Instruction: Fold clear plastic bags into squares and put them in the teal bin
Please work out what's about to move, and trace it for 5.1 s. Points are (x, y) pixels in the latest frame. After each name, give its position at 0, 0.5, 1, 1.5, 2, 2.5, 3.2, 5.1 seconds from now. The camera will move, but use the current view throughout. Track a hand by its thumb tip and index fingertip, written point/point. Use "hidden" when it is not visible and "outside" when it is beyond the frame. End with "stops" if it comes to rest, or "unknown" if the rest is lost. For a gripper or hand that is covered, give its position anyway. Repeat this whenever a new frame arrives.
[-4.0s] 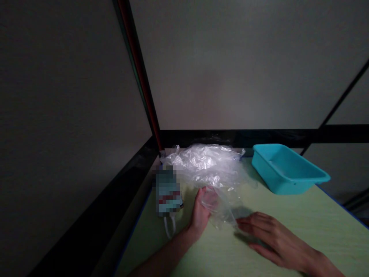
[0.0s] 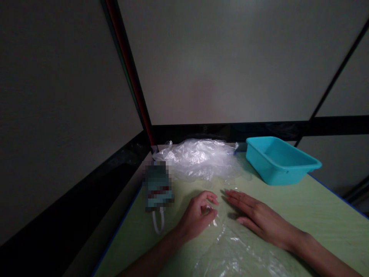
clear plastic bag: (235, 240) (234, 242) (236, 243) (232, 242) (228, 237) (223, 231) (225, 231) (224, 238)
left hand: (214, 213)/(218, 201) (201, 206)/(207, 193) (211, 213)/(222, 207) (227, 226)/(235, 231) (231, 237)/(241, 238) (230, 236)/(239, 239) (229, 234)/(239, 240) (229, 233)/(238, 238)
right hand: (236, 222)/(224, 199) (236, 223)/(225, 199) (234, 207)/(223, 198) (245, 228)/(241, 231) (258, 276)/(250, 267) (249, 255)/(247, 267) (252, 239)/(241, 244) outside

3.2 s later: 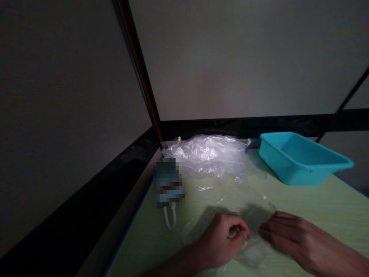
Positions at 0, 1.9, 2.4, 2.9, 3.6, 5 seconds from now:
clear plastic bag: (239, 231) (240, 238) (241, 243) (245, 242) (242, 241) (243, 236)
left hand: (244, 234)/(255, 241) (243, 233)/(254, 239) (250, 244)/(262, 242) (265, 266)/(270, 252) (238, 232)/(230, 198) (232, 220)/(225, 193)
right hand: (272, 243)/(258, 246) outside (264, 222)/(259, 227) (256, 217)/(243, 205) (248, 225)/(241, 195) (236, 224)/(229, 194)

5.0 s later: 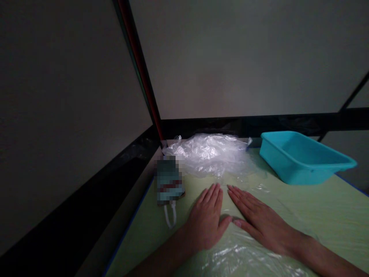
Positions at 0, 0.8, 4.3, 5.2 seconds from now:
clear plastic bag: (242, 235) (247, 235) (256, 232) (252, 237)
left hand: (232, 219)/(225, 191) (228, 211)/(220, 187) (257, 253)/(272, 232) (257, 258)/(272, 257)
right hand: (236, 222)/(228, 193) (253, 209)/(252, 182) (293, 258)/(276, 259) outside

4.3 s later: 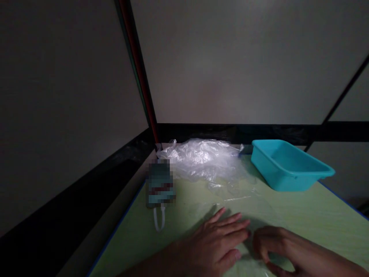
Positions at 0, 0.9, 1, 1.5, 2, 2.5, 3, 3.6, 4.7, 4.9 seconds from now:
clear plastic bag: (242, 237) (239, 243) (239, 243) (250, 260) (252, 253) (239, 241) (243, 244) (233, 243) (229, 234) (228, 235)
left hand: (242, 258)/(257, 237) (241, 263)/(256, 262) (241, 264)/(255, 266) (241, 236)/outside (223, 216)/(235, 217) (204, 200)/(206, 185) (251, 263)/(250, 257) (243, 242)/(231, 212) (217, 208)/(217, 192) (209, 210)/(210, 192)
right hand: (277, 264)/(260, 264) outside outside (263, 257)/(267, 253) (263, 186)/(250, 196) (254, 196)/(257, 186) (255, 194)/(258, 189) (239, 219)/(225, 213) (226, 213)/(220, 193) (218, 217)/(212, 194)

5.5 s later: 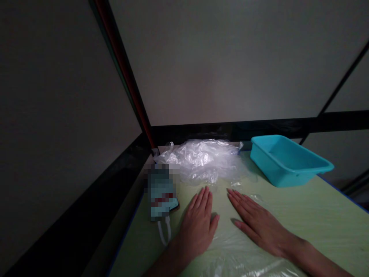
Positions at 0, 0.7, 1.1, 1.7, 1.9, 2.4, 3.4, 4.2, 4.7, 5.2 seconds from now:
clear plastic bag: (231, 235) (233, 233) (233, 233) (233, 233) (234, 234) (236, 238) (236, 242) (234, 242) (234, 239) (234, 238)
left hand: (219, 216)/(214, 194) (214, 208)/(207, 193) (211, 206)/(205, 191) (209, 204)/(206, 190) (208, 203)/(208, 189) (207, 205)/(215, 207) (213, 214)/(222, 204) (210, 207)/(215, 203) (209, 206)/(213, 203) (228, 218)/(229, 212)

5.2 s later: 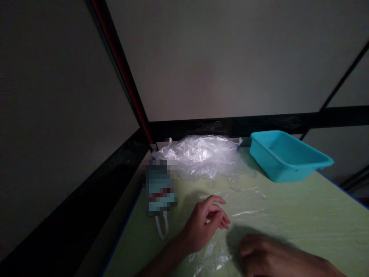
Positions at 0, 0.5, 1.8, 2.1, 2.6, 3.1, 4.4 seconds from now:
clear plastic bag: (231, 232) (236, 237) (232, 224) (235, 225) stops
left hand: (224, 212)/(226, 207) (235, 251)/(240, 221) (225, 226)/(233, 212) (227, 228)/(237, 223) (233, 261)/(232, 259) stops

